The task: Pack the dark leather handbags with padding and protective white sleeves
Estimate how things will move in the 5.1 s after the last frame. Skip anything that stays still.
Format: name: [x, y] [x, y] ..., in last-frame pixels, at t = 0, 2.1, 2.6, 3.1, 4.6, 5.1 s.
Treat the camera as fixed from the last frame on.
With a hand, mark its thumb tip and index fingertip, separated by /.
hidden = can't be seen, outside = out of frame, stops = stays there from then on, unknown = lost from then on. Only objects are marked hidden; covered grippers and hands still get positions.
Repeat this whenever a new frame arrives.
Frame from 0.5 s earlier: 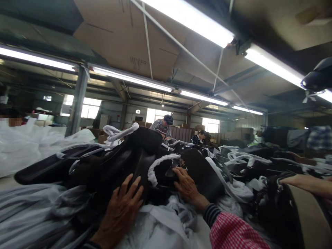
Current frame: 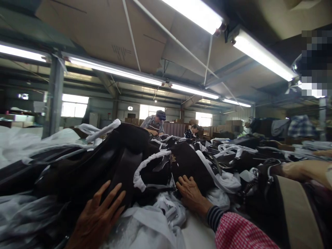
dark leather handbag with white-wrapped handles: [176, 172] outside outside hidden hidden hidden

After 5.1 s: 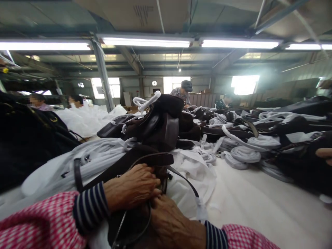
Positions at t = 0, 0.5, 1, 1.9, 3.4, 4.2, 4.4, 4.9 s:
dark leather handbag with white-wrapped handles: [132, 201] [109, 213] [111, 217] [138, 198] [136, 195] [135, 197] [129, 195] [126, 187]
right hand: [144, 231]/[139, 221] [153, 207]/[150, 207] [160, 192]/[151, 184] [168, 168]/[169, 170] [177, 203]/[172, 204] [216, 195]/[214, 199] [223, 238]/outside [178, 207]/[169, 194]

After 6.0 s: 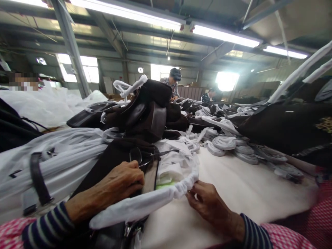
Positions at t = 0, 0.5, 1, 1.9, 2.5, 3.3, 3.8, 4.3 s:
dark leather handbag with white-wrapped handles: [117, 188] [120, 185] [116, 187] [117, 183] [117, 184] [117, 185] [120, 184] [120, 182]
small light green paper tag: hidden [186, 200] [186, 200] [186, 204] [149, 174] hidden hidden hidden
left hand: [141, 183]/[139, 189] [136, 185]/[144, 190] [132, 182]/[139, 185] [128, 187]/[146, 186] [128, 184]/[148, 185] [137, 180]/[143, 187] [134, 176]/[137, 182] [141, 174]/[140, 178]
right hand: [186, 192]/[187, 199] [203, 195]/[202, 194] [189, 209]/[184, 195] [194, 211]/[193, 204] [148, 171]/[150, 169] [151, 170]/[149, 169] [151, 170]/[149, 170] [145, 187]/[141, 183]

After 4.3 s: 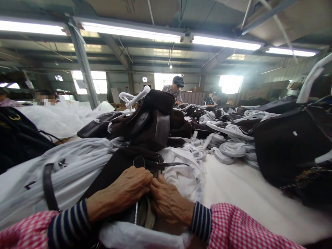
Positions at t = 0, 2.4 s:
left hand: [145, 186]/[145, 189] [154, 176]/[154, 181]
right hand: [151, 200]/[146, 195] [238, 181]/[228, 180]

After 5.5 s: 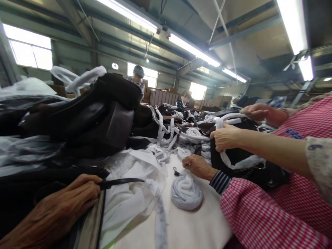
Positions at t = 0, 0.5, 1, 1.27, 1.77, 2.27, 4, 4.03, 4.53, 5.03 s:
dark leather handbag with white-wrapped handles: [54, 207] [57, 205] outside outside outside outside outside outside outside outside
coiled white-wrapped shoulder strap: [186, 192] [187, 194] [188, 210] [134, 246] [128, 223] [129, 219] [132, 217] stops
left hand: [89, 194]/[96, 201] [92, 191]/[99, 183] [92, 192]/[97, 200] [85, 191]/[89, 198] [85, 190]/[85, 197] [85, 191]/[87, 197] [69, 210]/[58, 220] [71, 210]/[61, 220] [79, 207]/[86, 206] [76, 198]/[76, 201]
right hand: [188, 166]/[185, 170] [175, 174]/[173, 172] [176, 172]/[181, 179] [109, 208]/[114, 215] [99, 195]/[100, 197] [96, 197]/[98, 196] [92, 208]/[98, 206] [92, 208]/[98, 206] [96, 204]/[99, 203] [91, 206]/[95, 206]

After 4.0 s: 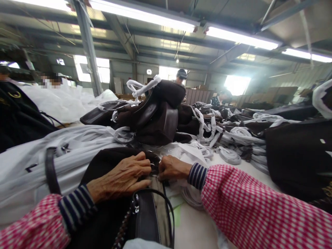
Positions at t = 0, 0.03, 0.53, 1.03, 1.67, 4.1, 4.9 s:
dark leather handbag with white-wrapped handles: [127, 199] [127, 199] [125, 198] [126, 198] [127, 199] [128, 196] [135, 199]
coiled white-wrapped shoulder strap: [194, 194] [194, 194] [193, 193] [193, 192] [186, 191] [190, 180] [201, 189]
left hand: [152, 176]/[147, 180] [152, 176]/[147, 180] [150, 177]/[153, 178] [150, 170]/[149, 173] [148, 166]/[149, 170] [149, 173]/[153, 174] [168, 184]/[171, 174]
right hand: [160, 180]/[163, 180] [160, 180]/[163, 180] [162, 178]/[163, 178] [160, 178]/[162, 179] [153, 178]/[155, 177] [154, 175]/[154, 175] [172, 177]/[174, 182]

